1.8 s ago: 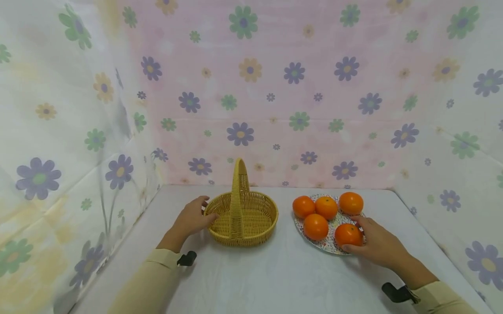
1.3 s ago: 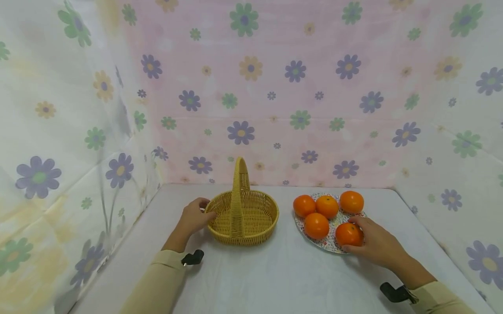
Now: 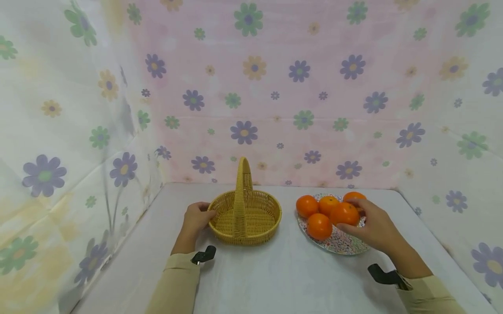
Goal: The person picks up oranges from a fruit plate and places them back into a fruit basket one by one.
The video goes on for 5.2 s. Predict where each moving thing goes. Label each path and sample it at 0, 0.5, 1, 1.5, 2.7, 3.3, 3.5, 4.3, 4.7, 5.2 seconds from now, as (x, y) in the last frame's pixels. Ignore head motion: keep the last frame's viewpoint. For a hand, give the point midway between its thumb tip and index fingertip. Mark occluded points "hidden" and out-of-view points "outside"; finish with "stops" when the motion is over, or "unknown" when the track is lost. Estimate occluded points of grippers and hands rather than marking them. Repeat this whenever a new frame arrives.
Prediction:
orange: (344, 215) (331, 201) (311, 197) (292, 194) (259, 216) (256, 220) stops
right hand: (335, 213) (322, 199) (302, 194) (284, 192) (254, 214) (251, 220) stops

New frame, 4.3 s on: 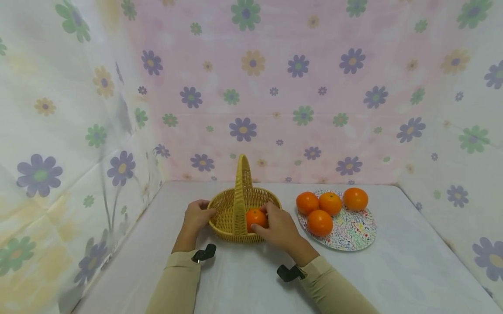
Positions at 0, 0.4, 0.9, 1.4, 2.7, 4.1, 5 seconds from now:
right hand: (251, 219) (252, 219) (252, 218) (253, 216) (293, 204) (329, 200) (326, 201)

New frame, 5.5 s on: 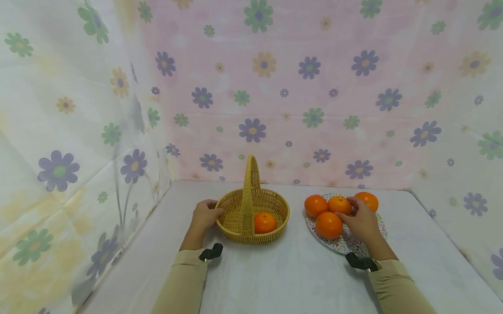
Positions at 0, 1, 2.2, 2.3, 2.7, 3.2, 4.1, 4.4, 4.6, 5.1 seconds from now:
orange: (340, 207) (340, 204) (336, 193) (335, 193) (327, 194) (313, 194) (289, 193) (281, 195) (278, 196) (272, 200)
right hand: (337, 206) (337, 201) (336, 190) (333, 190) (325, 191) (311, 191) (286, 191) (278, 193) (274, 193) (268, 197)

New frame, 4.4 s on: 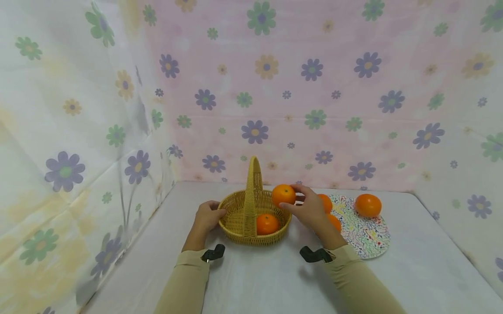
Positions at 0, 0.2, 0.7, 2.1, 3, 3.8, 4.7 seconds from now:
orange: (284, 196) (280, 197) (274, 201) (268, 203) (268, 208) stops
right hand: (280, 194) (276, 195) (270, 198) (265, 202) (264, 205) (265, 204) (276, 199)

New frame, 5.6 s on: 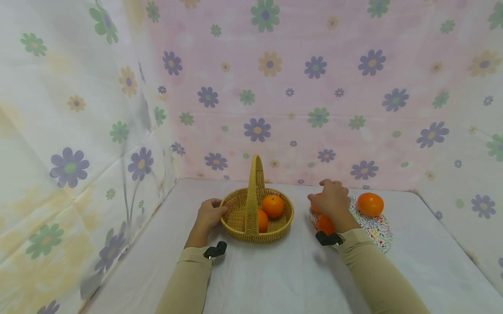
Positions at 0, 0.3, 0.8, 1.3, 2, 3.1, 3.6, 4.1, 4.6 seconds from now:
orange: (318, 205) (318, 205) (321, 203) (321, 203) (322, 198) (316, 194) (309, 194) (302, 197) (296, 199)
right hand: (309, 191) (315, 195) (317, 202) (315, 204) (317, 195) (311, 191) (304, 191) (293, 193) (288, 195)

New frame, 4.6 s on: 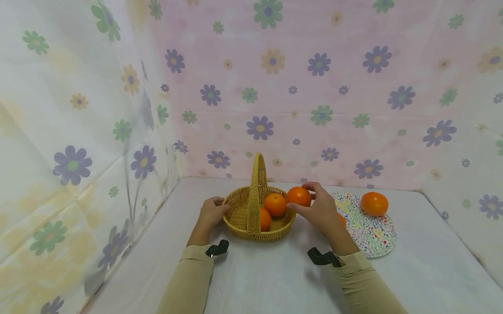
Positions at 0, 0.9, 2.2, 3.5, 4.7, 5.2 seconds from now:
orange: (299, 198) (288, 204) (278, 215) stops
right hand: (290, 194) (278, 200) (277, 209) (309, 190) (355, 186) (368, 190)

